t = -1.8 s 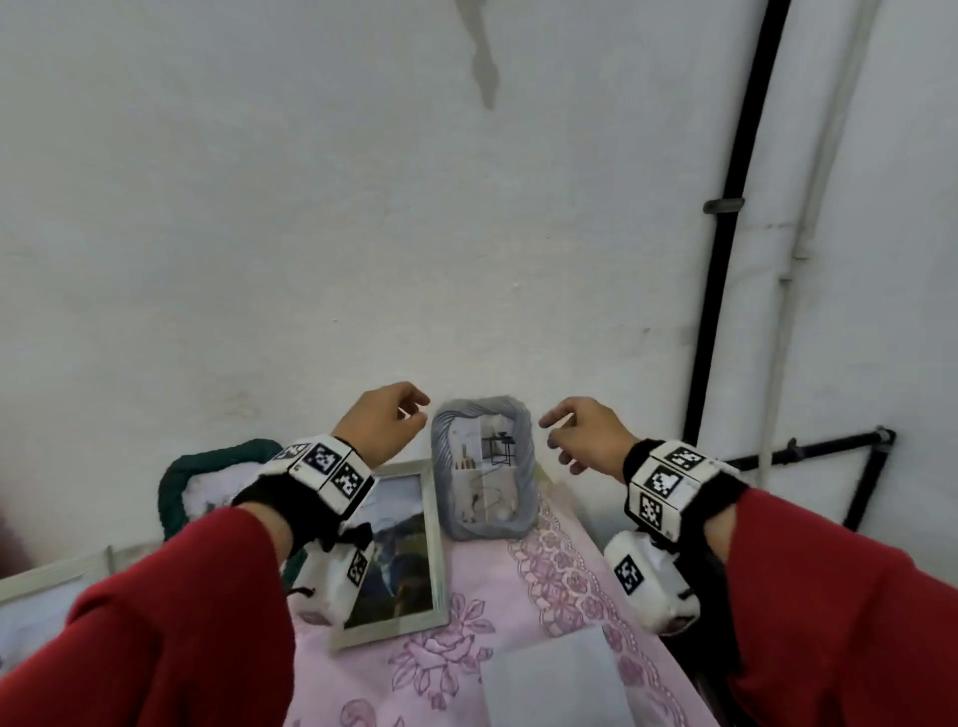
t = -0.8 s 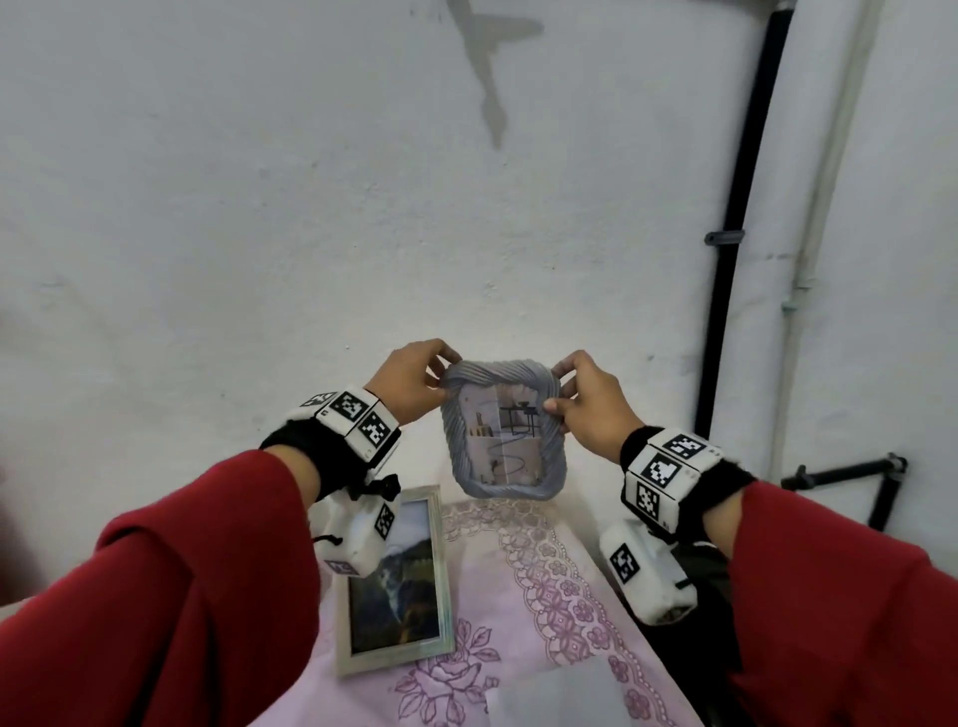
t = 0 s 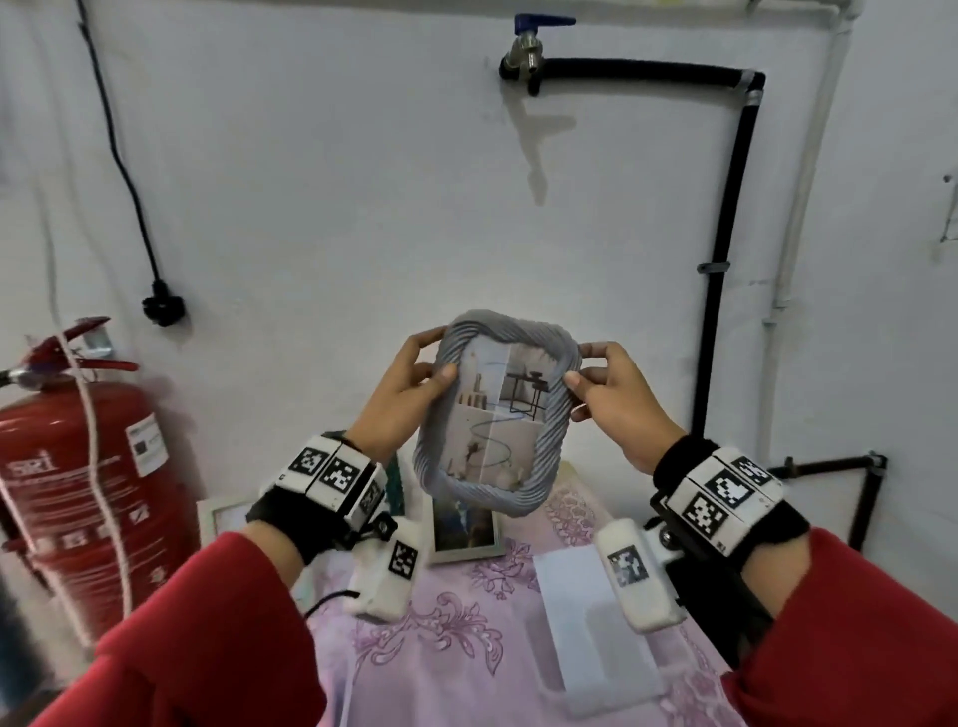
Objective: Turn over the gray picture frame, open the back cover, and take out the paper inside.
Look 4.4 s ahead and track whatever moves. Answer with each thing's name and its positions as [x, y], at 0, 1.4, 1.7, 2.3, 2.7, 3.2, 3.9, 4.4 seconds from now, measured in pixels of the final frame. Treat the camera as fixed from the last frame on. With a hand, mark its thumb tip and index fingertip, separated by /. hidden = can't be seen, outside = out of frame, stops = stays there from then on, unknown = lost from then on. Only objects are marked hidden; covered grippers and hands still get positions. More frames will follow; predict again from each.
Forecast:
gray picture frame: [495, 412] [466, 684] [462, 644] [439, 675] [452, 694] [443, 706] outside outside
brown back cover with stand: hidden hidden hidden [439, 679] [452, 696] [443, 710] outside outside
rounded photo paper with white back: [495, 414] [469, 682] [453, 637] hidden hidden hidden hidden hidden
left hand: [452, 364]/[453, 329] [459, 678]/[448, 619] [504, 687]/[475, 613] [385, 661]/[367, 634] [403, 707]/[376, 650] outside/[380, 673] outside/[366, 664] outside/[297, 698]
right hand: [569, 372]/[571, 356] [516, 629]/[510, 608] [513, 611]/[487, 602] [489, 682]/[488, 611] [505, 705]/[509, 620] outside/[502, 629] outside/[468, 699] outside/[471, 706]

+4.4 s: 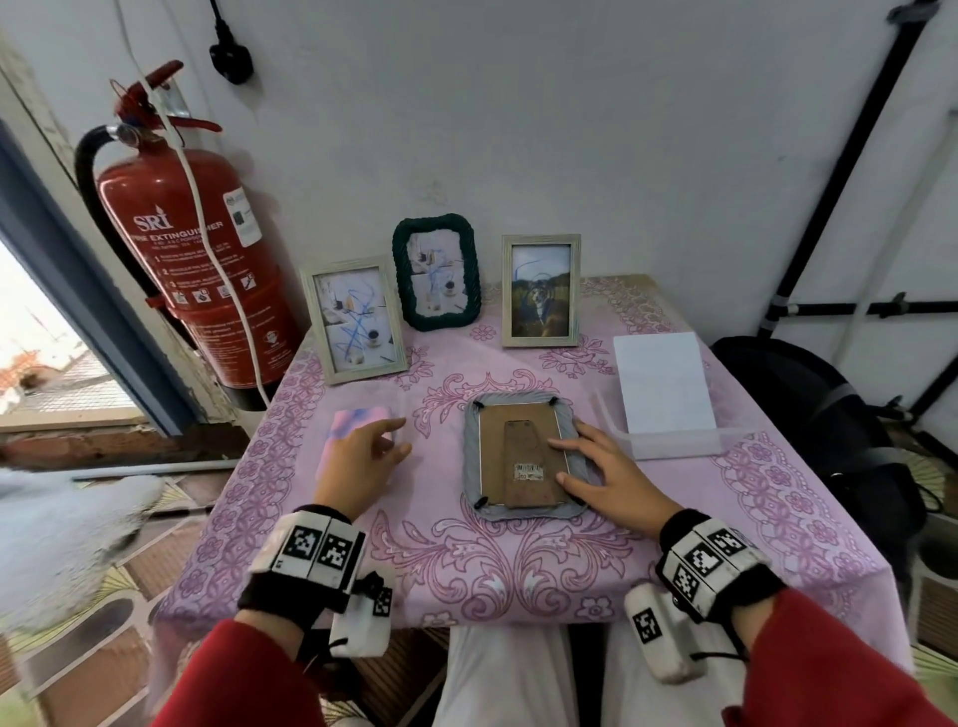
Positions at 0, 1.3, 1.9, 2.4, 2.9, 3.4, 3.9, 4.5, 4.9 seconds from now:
clear tub with pink cloth: [356, 442] [315, 440] stops
left hand: [409, 443]/[404, 418] [481, 500]/[467, 445] [476, 499]/[467, 440] [445, 434]/[449, 417] [483, 403]/[475, 395] [479, 405]/[476, 402] [472, 407]/[473, 401] [485, 460]/[478, 425] [514, 477]/[494, 466]
right hand: [559, 476]/[548, 441] [567, 491]/[556, 431] [584, 479]/[557, 426] [544, 425]/[548, 393] [548, 400]/[550, 391] [545, 401]/[550, 395] [555, 403]/[548, 398] [553, 451]/[551, 400] [559, 477]/[555, 429]

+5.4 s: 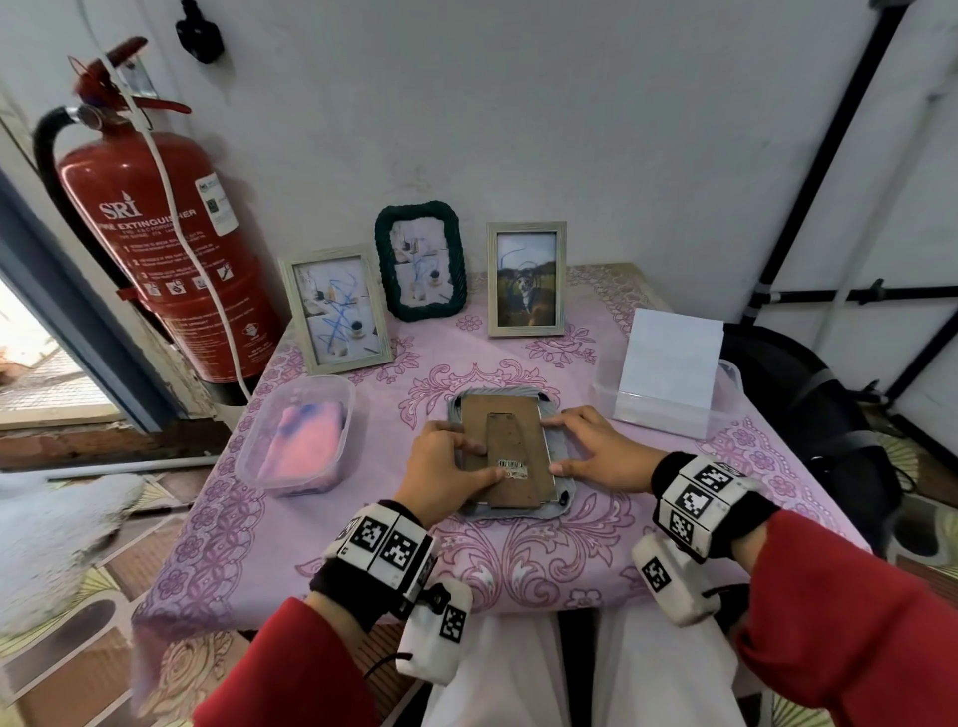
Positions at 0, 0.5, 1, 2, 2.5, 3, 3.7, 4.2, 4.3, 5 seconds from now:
brown back cover with stand: [506, 450] [506, 455] [506, 454] [485, 455] [457, 451] [433, 445] [398, 459] stops
rounded photo paper with white back: hidden hidden hidden [517, 452] [517, 452] [517, 452] [517, 452] [517, 452] [511, 451] [502, 438]
left hand: [501, 472]/[483, 454] [490, 469]/[481, 453] [503, 449]/[477, 469] [500, 467]/[445, 419] [470, 453]/[423, 409] [472, 472]/[446, 423] [430, 486]/[408, 432] [458, 447]/[451, 433] [470, 453]/[455, 443] [458, 439]/[448, 437]

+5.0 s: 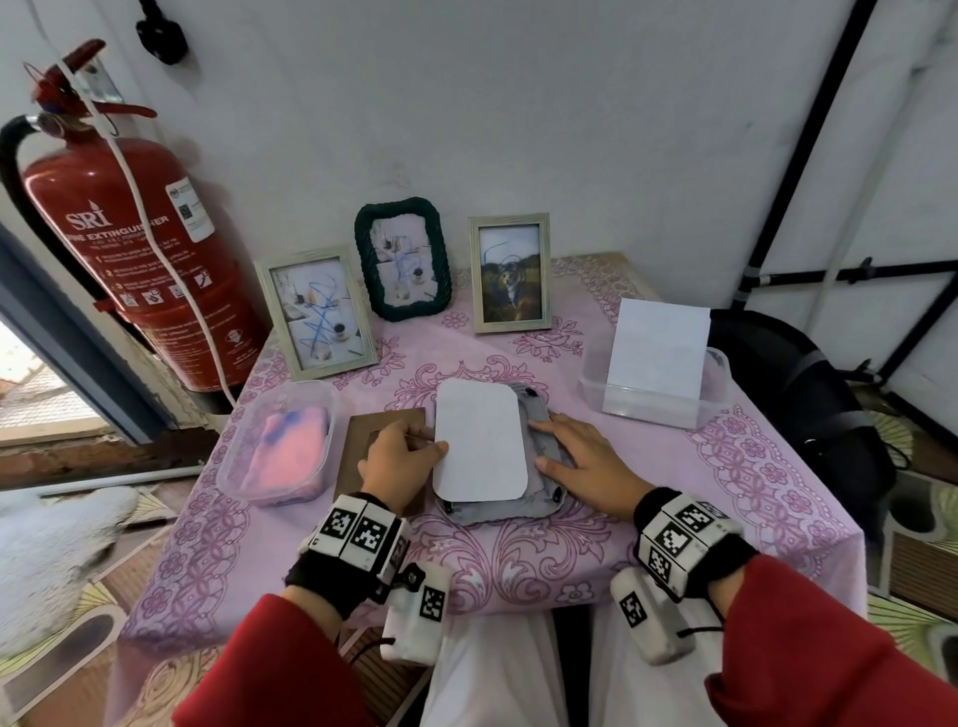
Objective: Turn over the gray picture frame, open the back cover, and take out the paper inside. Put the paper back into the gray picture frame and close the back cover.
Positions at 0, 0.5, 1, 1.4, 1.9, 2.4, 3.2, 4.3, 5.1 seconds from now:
rounded photo paper with white back: [481, 441] [477, 414] [545, 404] [586, 411] [645, 426] stops
rounded photo paper with white back: hidden hidden hidden hidden hidden hidden hidden [686, 311] [643, 225]
rectangular white sheet: [656, 361] [656, 361] [656, 361] [661, 359] [685, 365] stops
clear plastic container: [656, 382] [656, 382] [656, 378] [668, 383] [700, 387] stops
left hand: [444, 440]/[434, 438] [437, 420]/[429, 417] [501, 416]/[490, 410] [548, 422]/[537, 414] [613, 436]/[601, 425] [597, 392]/[593, 388] [632, 333]/[629, 329] [630, 284]/[634, 278] [579, 202]/[581, 184]
right hand: [536, 458]/[530, 419] [544, 448]/[534, 418] [646, 402]/[628, 388] [673, 403]/[656, 398] [714, 414]/[695, 410] [724, 393]/[693, 386] [718, 320]/[713, 309] [726, 268]/[725, 264] [693, 193]/[700, 180]

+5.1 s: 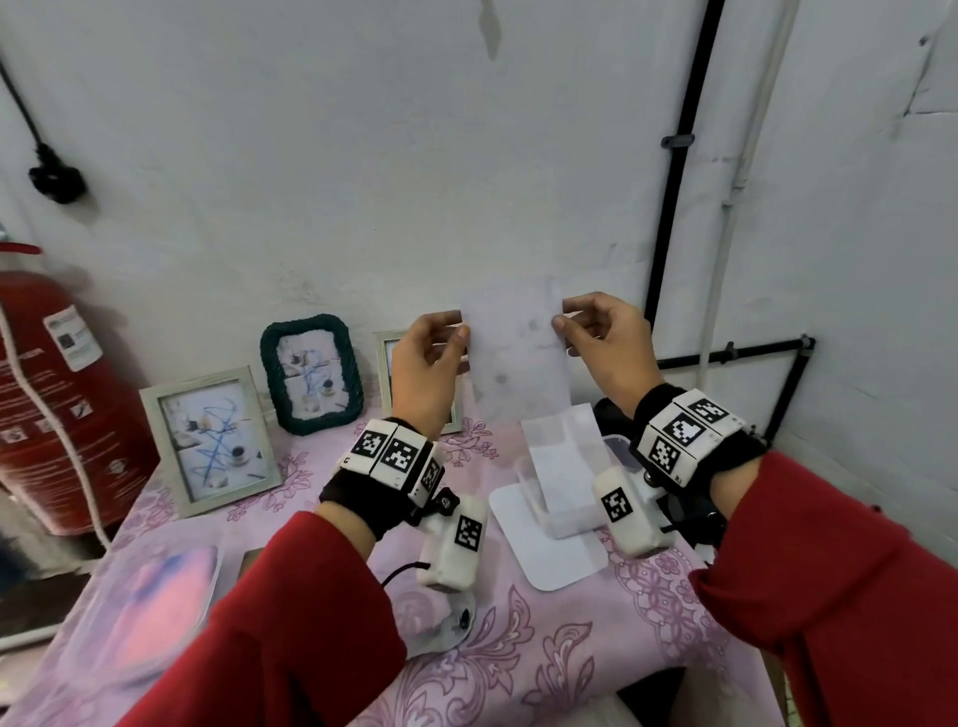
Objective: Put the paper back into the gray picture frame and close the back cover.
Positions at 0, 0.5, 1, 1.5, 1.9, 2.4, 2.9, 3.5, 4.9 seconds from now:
gray picture frame: [412, 600] [412, 600] [412, 600] [412, 600] [412, 600] [412, 600] [412, 600] [412, 600] [404, 578]
brown back cover with stand: [257, 564] [257, 564] [257, 564] [257, 564] [257, 564] [257, 564] [257, 564] [284, 609] [311, 537]
rounded photo paper with white back: [515, 349] [426, 452] [406, 527] [401, 564] [397, 572] stops
left hand: [458, 332]/[459, 316] [373, 421]/[371, 389] [366, 530]/[351, 476] [361, 565]/[353, 528] [362, 570]/[353, 533] [368, 573]/[360, 537] [352, 578]/[344, 538] [321, 603]/[276, 559] [275, 505]/[273, 482]
right hand: [554, 320]/[558, 310] [471, 426]/[468, 386] [442, 503]/[440, 465] [434, 552]/[432, 509] [431, 564]/[429, 519] [440, 567]/[440, 528] [445, 561]/[437, 533] [456, 580]/[448, 543] [459, 581]/[452, 550]

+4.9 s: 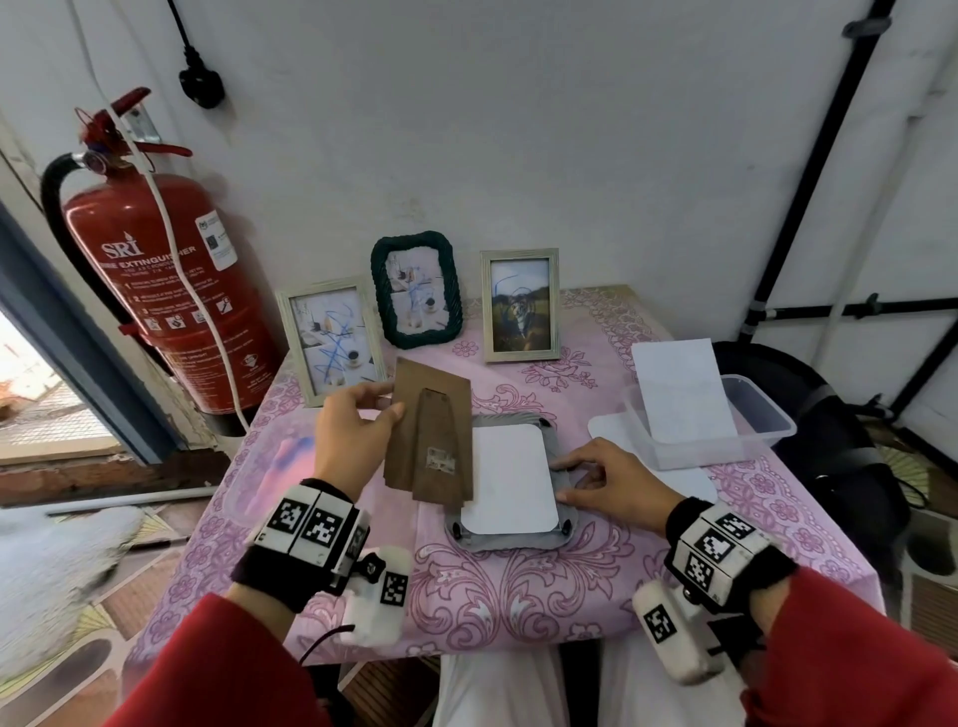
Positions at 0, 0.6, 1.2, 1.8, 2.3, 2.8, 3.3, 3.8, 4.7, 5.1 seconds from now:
brown back cover with stand: [430, 432] [506, 468] [507, 476] [507, 480] stops
left hand: [395, 401]/[393, 381] [469, 448]/[465, 434] [474, 459]/[463, 445] [470, 462]/[453, 445] [470, 471]/[458, 457] [469, 447]/[447, 427] [475, 461]/[454, 431] stops
right hand: [559, 494]/[552, 466] [556, 494]/[551, 465] [556, 492]/[550, 462] [556, 491]/[549, 460] [557, 489]/[549, 458] [545, 455]/[550, 428] [541, 458]/[547, 425] stops

